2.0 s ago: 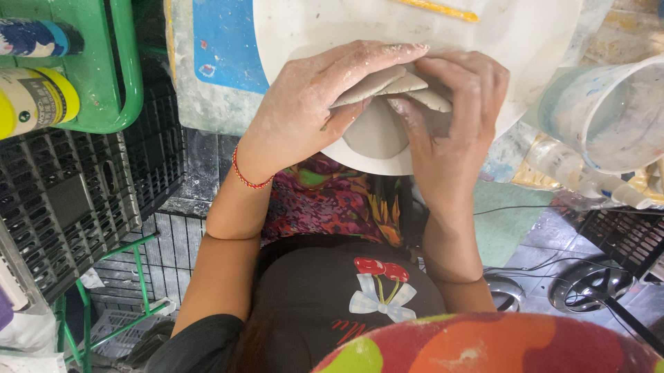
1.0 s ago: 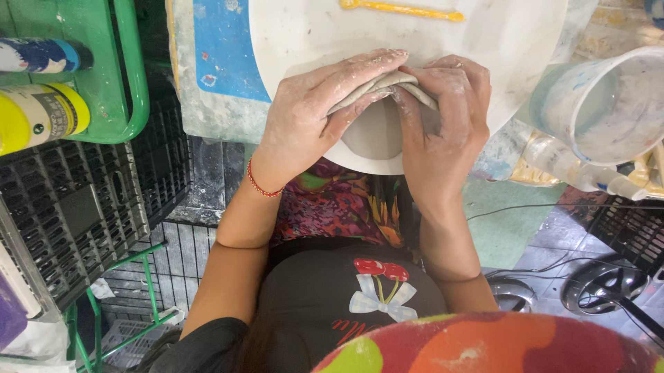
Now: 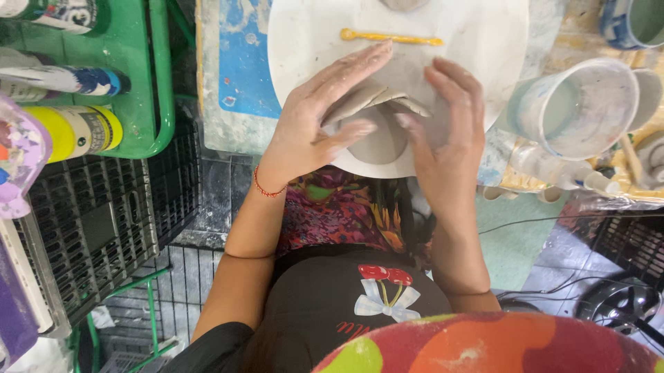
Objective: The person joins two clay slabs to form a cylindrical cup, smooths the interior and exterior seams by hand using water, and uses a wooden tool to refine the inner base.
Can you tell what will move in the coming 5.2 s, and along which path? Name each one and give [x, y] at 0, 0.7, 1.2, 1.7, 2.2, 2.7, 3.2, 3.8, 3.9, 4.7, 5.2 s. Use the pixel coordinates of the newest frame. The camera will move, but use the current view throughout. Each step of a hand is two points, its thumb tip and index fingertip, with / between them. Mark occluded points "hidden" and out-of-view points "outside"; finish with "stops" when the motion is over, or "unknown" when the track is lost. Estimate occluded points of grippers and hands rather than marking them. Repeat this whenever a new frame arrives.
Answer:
oval grey clay slab: [405, 3] [405, 3] outside [483, 86] [609, 82] [597, 91] [624, 94] [521, 168] [443, 201] [463, 202] [471, 210]
partly built grey clay cup: [376, 124] [397, 101] [401, 96] [409, 105] [418, 114] [419, 117] [414, 116] [408, 99] stops
round white turntable: [397, 54] [397, 54] [397, 54] [403, 11] [403, 31] stops
left hand: [371, 121]/[381, 63] [385, 54]/[432, 62] [385, 37]/[434, 67] [387, 57]/[439, 63] [400, 79]/[444, 79] [397, 85]/[444, 84] [373, 88]/[439, 79] [384, 182]/[436, 92] [408, 156]/[474, 93] [404, 133]/[518, 101] [439, 141]/[549, 128]
right hand: [405, 113]/[428, 83] outside outside [491, 96]/[510, 79] [594, 117]/[614, 94] [570, 110]/[574, 101] [622, 118]/[643, 107] [550, 177]/[582, 178] [480, 201]/[500, 197] [428, 246]/[476, 215] [440, 202]/[451, 156]

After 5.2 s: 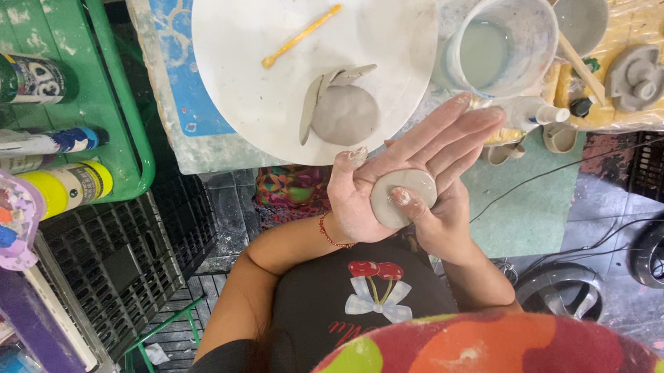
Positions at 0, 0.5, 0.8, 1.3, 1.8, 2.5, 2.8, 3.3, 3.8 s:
oval grey clay slab: [404, 198] [405, 195] [402, 197] [426, 184] [441, 177] [490, 207] [491, 213] [477, 210] [456, 223]
left hand: [337, 144]/[458, 105] [333, 144]/[430, 75] [339, 140]/[435, 73] [404, 155]/[441, 98] [443, 161]/[459, 124] [486, 216]/[472, 200] [477, 231]/[474, 220] [439, 164]/[482, 170] [469, 187]/[526, 188]
right hand: [398, 194]/[404, 147] [419, 194]/[477, 137] [405, 185]/[418, 180] [430, 177]/[445, 170] [458, 180]/[450, 160] [512, 211]/[493, 186] [499, 221]/[479, 198] [472, 217]/[496, 219] [445, 225]/[453, 184]

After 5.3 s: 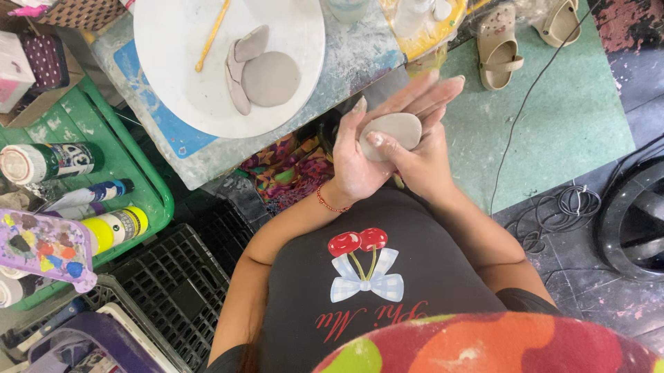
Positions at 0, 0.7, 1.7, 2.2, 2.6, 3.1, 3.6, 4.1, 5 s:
oval grey clay slab: [390, 136] [394, 136] [389, 124] [405, 120] [401, 124] [397, 128] [404, 129] [398, 129] [413, 127]
left hand: [358, 99]/[426, 88] [360, 104]/[423, 94] [376, 108]/[393, 62] [385, 121]/[392, 99] [390, 124]/[388, 108] [386, 126]/[393, 109] [396, 136]/[402, 110] [388, 128]/[394, 114] [398, 133]/[401, 109]
right hand: [378, 138]/[381, 121] [407, 121]/[389, 120] [399, 123]/[405, 116] [410, 110]/[418, 101] [411, 125]/[421, 113] [411, 138]/[430, 114] [420, 132]/[424, 123] [414, 129]/[420, 123] [420, 129]/[430, 124]

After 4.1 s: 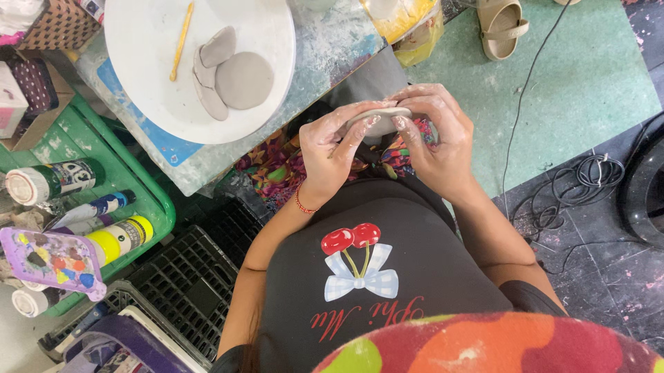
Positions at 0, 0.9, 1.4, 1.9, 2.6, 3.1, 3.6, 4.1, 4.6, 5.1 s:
oval grey clay slab: [379, 119] [395, 115] [392, 122] [391, 124] stops
left hand: [368, 119]/[373, 103] [379, 124]/[380, 97] [371, 125]/[372, 105] [371, 122]/[371, 104] [373, 127]/[370, 112] [379, 130]/[370, 100] [377, 126]/[379, 113] [379, 128]/[385, 106] [380, 133]/[378, 99] [373, 129]/[377, 113]
right hand: [396, 117]/[401, 110] [402, 117]/[412, 110] [399, 122]/[408, 116] [401, 119]/[409, 114] [401, 121]/[409, 113] [403, 121]/[407, 110] [391, 131]/[404, 114] [397, 132]/[403, 120] [404, 125]/[413, 114] [398, 131]/[415, 118]

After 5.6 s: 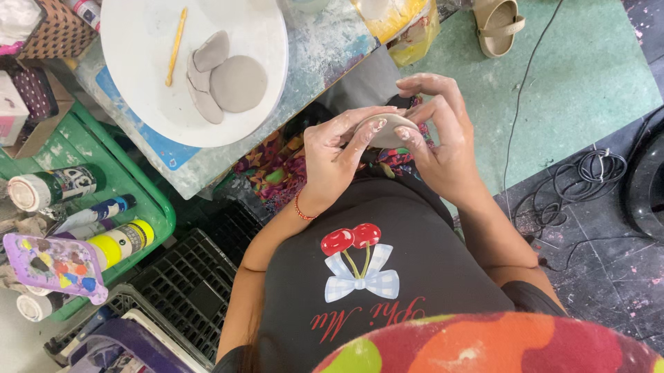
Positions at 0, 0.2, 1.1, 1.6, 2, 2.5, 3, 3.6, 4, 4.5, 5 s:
oval grey clay slab: [387, 130] [383, 116] [364, 134] [366, 131] [389, 121] [382, 112] [377, 118] [377, 120] [375, 114] [377, 112] [387, 107]
left hand: [376, 124]/[385, 109] [353, 106]/[378, 83] [296, 96]/[382, 53] [297, 96]/[389, 53] [309, 102]/[397, 66] [370, 106]/[372, 47] [379, 118]/[382, 68] [372, 119]/[377, 68] [370, 113]/[381, 84] [369, 111]/[391, 91] [370, 118]/[378, 77]
right hand: [393, 129]/[412, 121] [386, 128]/[404, 112] [370, 133]/[361, 127] [350, 158]/[359, 117] [361, 135]/[369, 113] [408, 101]/[388, 79] [410, 103]/[410, 107] [376, 122]/[386, 109] [380, 116]/[381, 109] [382, 114]/[382, 111] [395, 106]/[390, 102]

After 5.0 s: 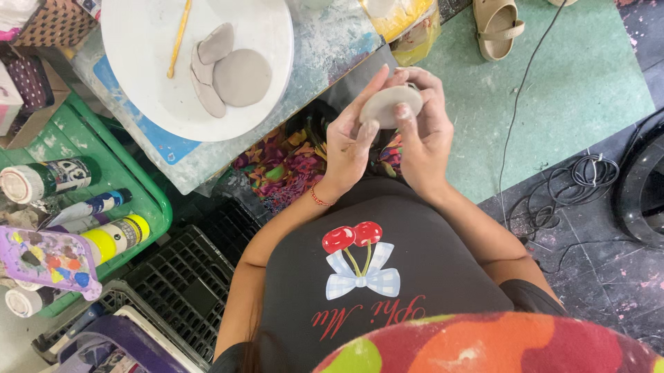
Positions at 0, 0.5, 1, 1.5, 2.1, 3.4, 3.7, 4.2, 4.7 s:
oval grey clay slab: [391, 107] [392, 108] [369, 124] [309, 110] [279, 104] [281, 100] stops
left hand: [375, 117]/[383, 78] [370, 106]/[384, 98] [340, 119]/[358, 131] [252, 143]/[233, 139] [272, 128]/[254, 119] [266, 133]/[260, 114] [271, 133]/[263, 111] [264, 122]/[236, 84] [250, 112]/[250, 76]
right hand: [399, 106]/[394, 102] [394, 109]/[415, 98] [378, 129]/[373, 108] [315, 117]/[309, 102] [283, 109]/[281, 95] [284, 109]/[278, 91] [278, 109]/[283, 88] [286, 110]/[287, 87] [290, 101]/[287, 85]

